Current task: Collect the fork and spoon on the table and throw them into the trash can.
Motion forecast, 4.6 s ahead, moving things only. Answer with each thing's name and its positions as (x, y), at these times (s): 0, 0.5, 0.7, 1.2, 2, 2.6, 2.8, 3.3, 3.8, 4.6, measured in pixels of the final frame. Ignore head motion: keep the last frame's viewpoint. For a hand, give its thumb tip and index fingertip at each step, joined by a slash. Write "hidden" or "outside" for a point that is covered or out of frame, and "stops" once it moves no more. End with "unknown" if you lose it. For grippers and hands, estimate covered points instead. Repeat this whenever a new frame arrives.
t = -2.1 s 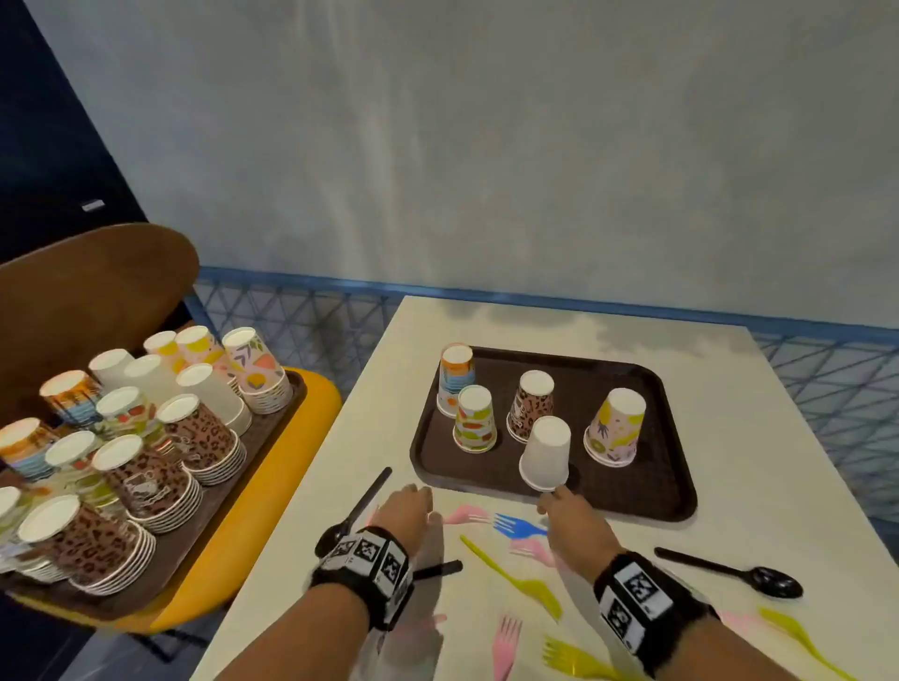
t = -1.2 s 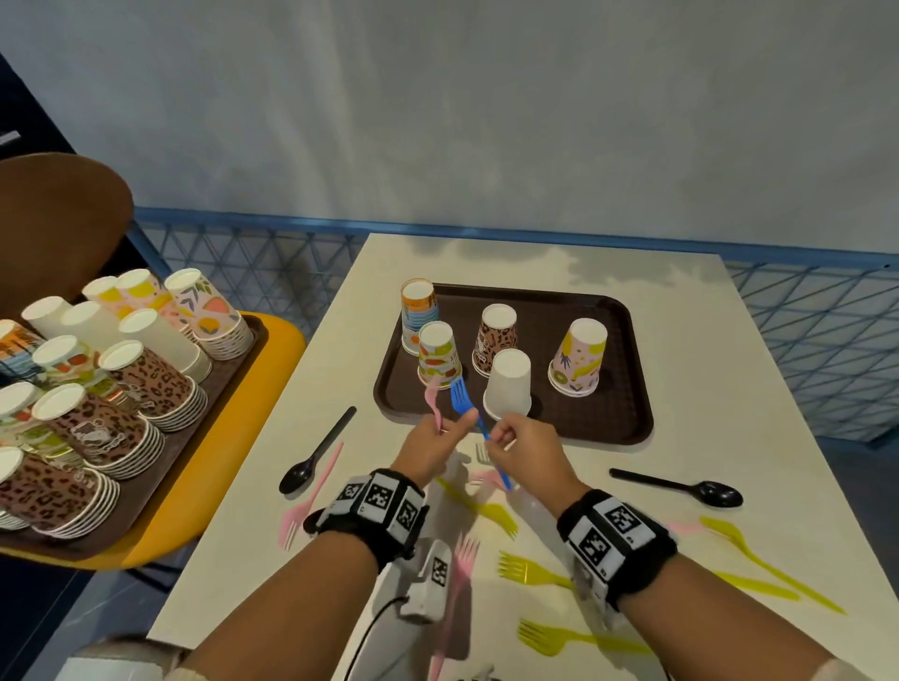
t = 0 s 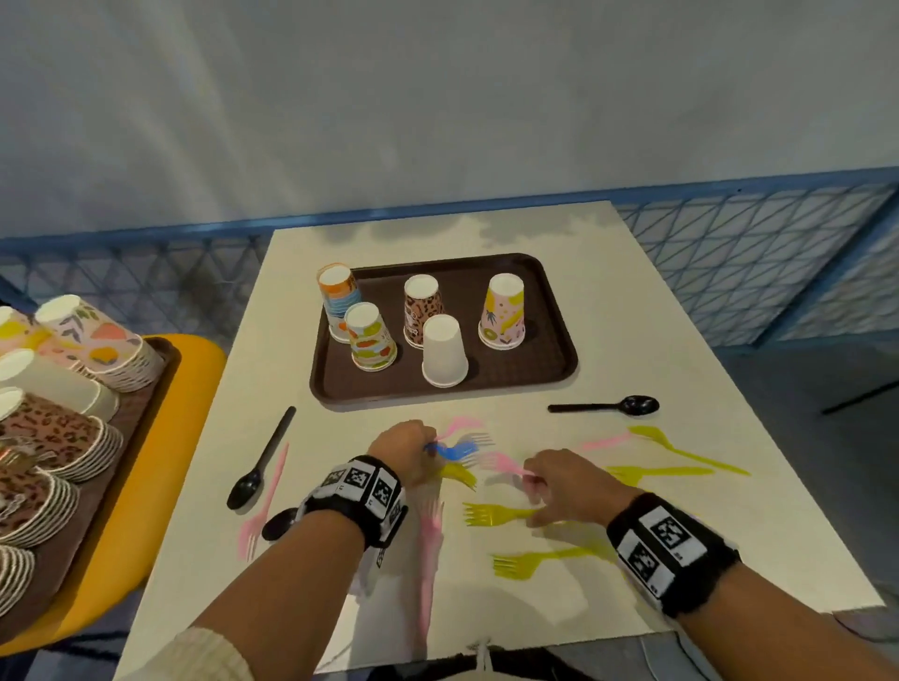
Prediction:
bunch of multicolored plastic cutlery: (454, 445) (435, 383) (419, 381) (347, 396) (202, 438) (175, 473) (166, 476) (122, 501) (113, 507) (152, 487)
blue plastic fork: (455, 449) (426, 380) (415, 379) hidden hidden hidden hidden hidden hidden hidden
black plastic spoon: (282, 524) hidden hidden hidden (293, 519) (262, 530) (267, 573) (230, 523) (206, 491) (259, 467)
pink plastic fork: (428, 562) (428, 562) (428, 562) (428, 562) (317, 555) (296, 537) (294, 580) (258, 520) (244, 491) (284, 475)
left hand: (433, 452)/(428, 444) (417, 411)/(416, 407) (424, 396)/(418, 410) (364, 403)/(371, 432) (219, 444)/(228, 474) (196, 481)/(204, 509) (189, 485)/(196, 510) (148, 506)/(158, 528) (141, 516)/(156, 531) (175, 499)/(194, 508)
right hand: (525, 521)/(531, 490) (531, 469)/(527, 482) (472, 444)/(472, 460) (407, 488)/(439, 513) (330, 489)/(323, 479) (308, 543)/(299, 522) (311, 561)/(312, 552) (257, 509)/(239, 504) (243, 491)/(247, 478) (303, 467)/(298, 455)

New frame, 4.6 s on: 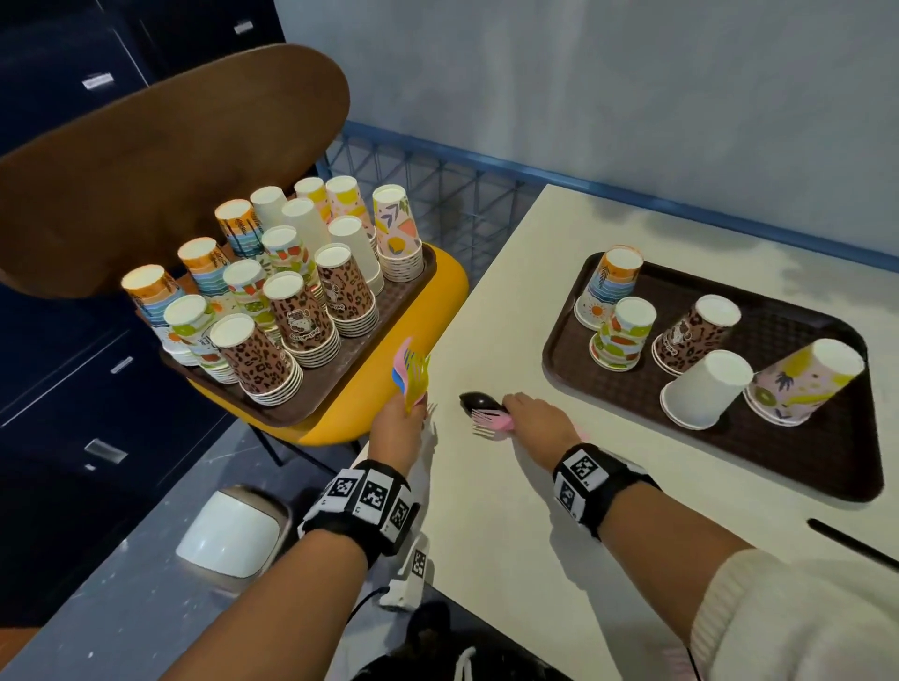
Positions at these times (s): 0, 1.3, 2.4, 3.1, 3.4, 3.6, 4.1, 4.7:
bunch of multicolored plastic cutlery: (410, 376) (749, 431) (820, 490) (882, 492) (872, 481) (860, 479) (860, 480) (870, 490)
bunch of yellow and pink forks: (894, 656) (894, 656) (854, 631) outside (870, 633) (837, 591) outside outside
left hand: (420, 396)/(431, 411) (764, 474)/(771, 493) (813, 528)/(802, 544) (865, 530)/(859, 542) (860, 521)/(853, 534) (853, 521)/(839, 531) (853, 521)/(846, 534) (860, 530)/(854, 542)
right hand: (513, 424)/(509, 410) (780, 601)/(771, 563) outside/(876, 638) outside outside/(894, 639) (881, 633)/(860, 584) outside outside

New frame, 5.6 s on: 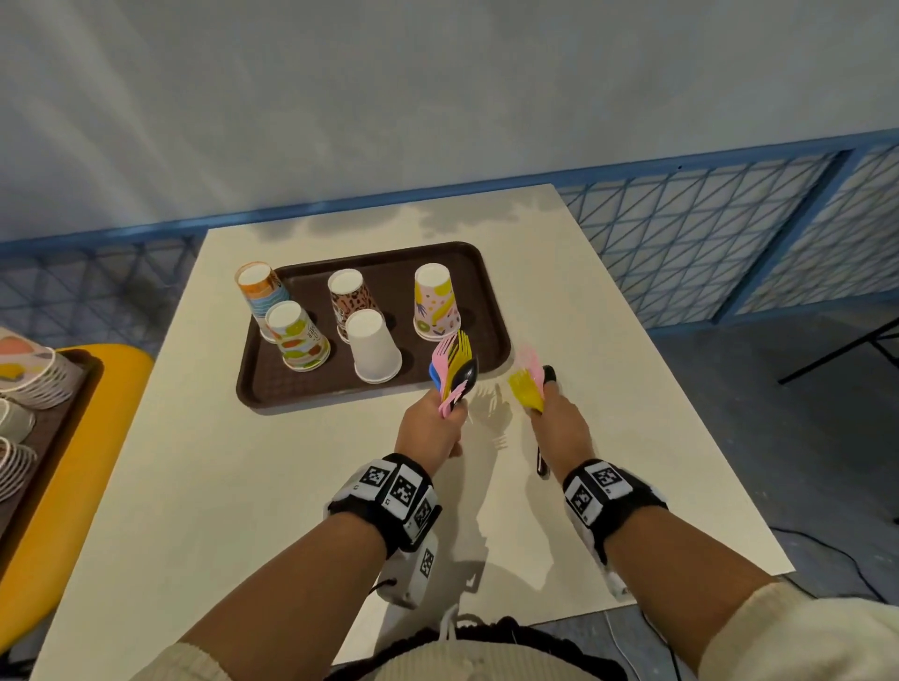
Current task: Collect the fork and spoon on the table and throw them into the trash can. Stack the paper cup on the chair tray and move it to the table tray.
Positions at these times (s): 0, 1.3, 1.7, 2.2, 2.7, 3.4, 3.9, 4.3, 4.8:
bunch of multicolored plastic cutlery: (452, 374) outside outside outside hidden hidden hidden hidden hidden
bunch of yellow and pink forks: (531, 385) outside outside outside hidden hidden hidden hidden hidden
left hand: (460, 402)/(457, 415) outside outside outside outside outside outside outside outside
right hand: (536, 409)/(545, 384) outside outside outside outside outside outside outside outside

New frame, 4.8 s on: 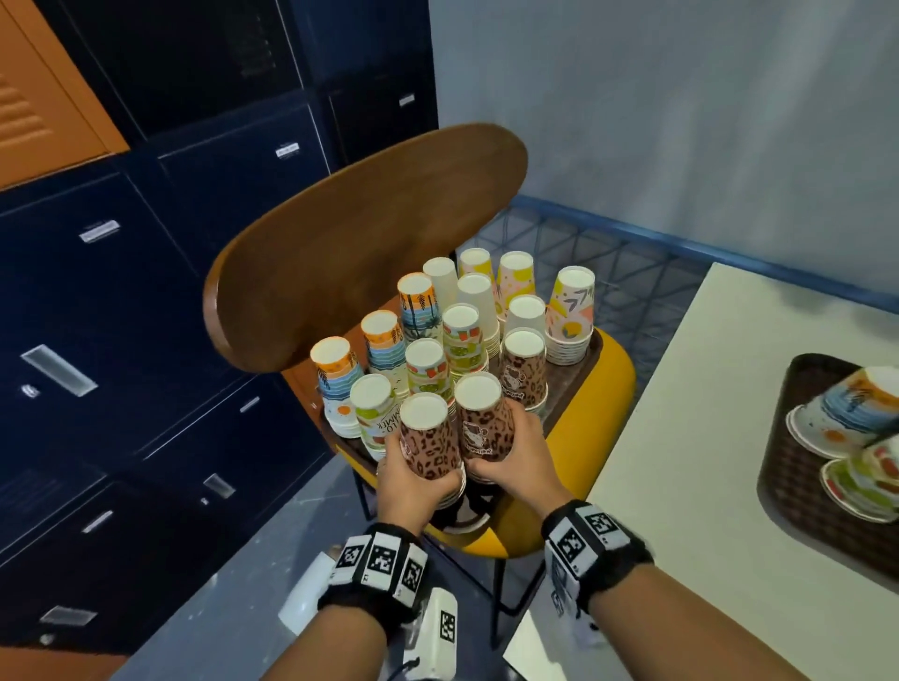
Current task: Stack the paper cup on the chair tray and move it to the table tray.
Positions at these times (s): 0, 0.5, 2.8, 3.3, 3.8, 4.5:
leopard-print cup stack: (428, 441) (533, 443) outside stops
leopard-print cup stack: (485, 421) (607, 441) hidden outside stops
leopard-print cup stack: (524, 369) (524, 369) (524, 369) (524, 369) (523, 374) (508, 386)
left hand: (461, 470)/(412, 425) (566, 491)/(522, 425) unknown
right hand: (468, 460)/(500, 397) (570, 478)/(626, 417) unknown

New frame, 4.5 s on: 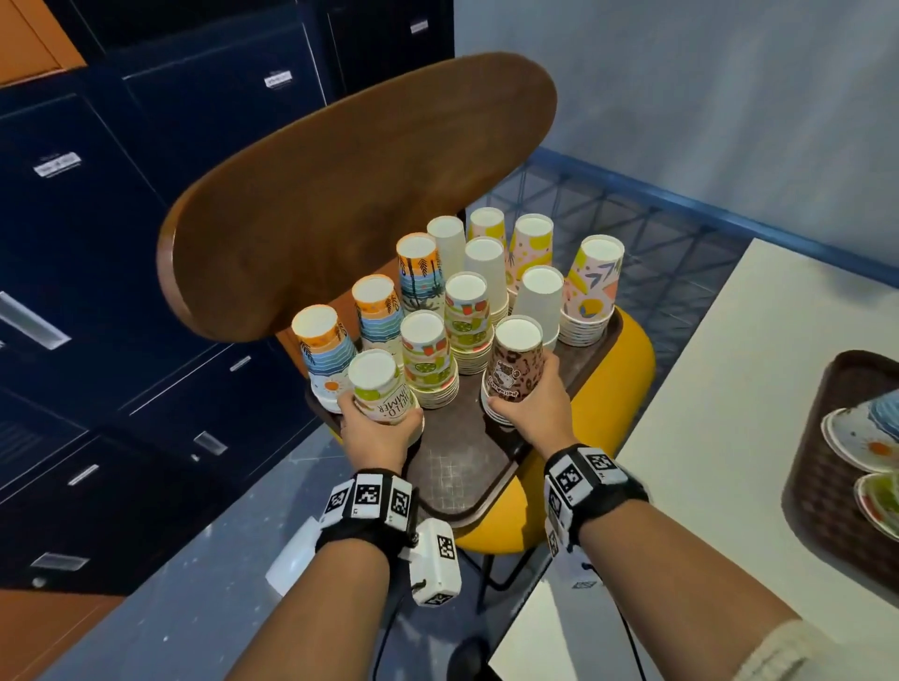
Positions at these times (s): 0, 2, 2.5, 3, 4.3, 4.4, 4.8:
leopard-print cup stack: (514, 366) hidden hidden outside stops
green fruit-print cup stack: (382, 392) outside stops
green fruit-print cup stack: (428, 358) (428, 358) (428, 358) (428, 358) (429, 369) (431, 370) (532, 373)
green fruit-print cup stack: (469, 320) (469, 320) (469, 320) (469, 320) (484, 352) (486, 360) (609, 370)

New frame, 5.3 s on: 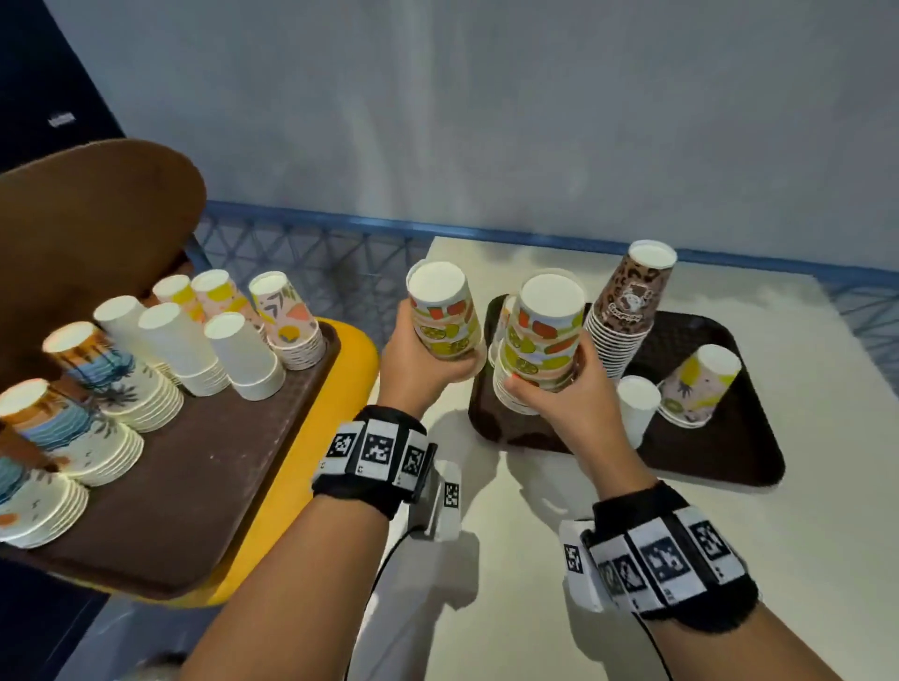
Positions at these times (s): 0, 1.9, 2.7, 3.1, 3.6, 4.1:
green fruit-print cup stack: (445, 313) (570, 360) stops
green fruit-print cup stack: (544, 336) (587, 322) stops
orange and blue beach-print cup stack: (28, 503) (28, 503) (13, 484) (29, 491) (150, 419) (398, 320)
orange and blue beach-print cup stack: (70, 431) (70, 431) (64, 429) (119, 447) (244, 398) (469, 358)

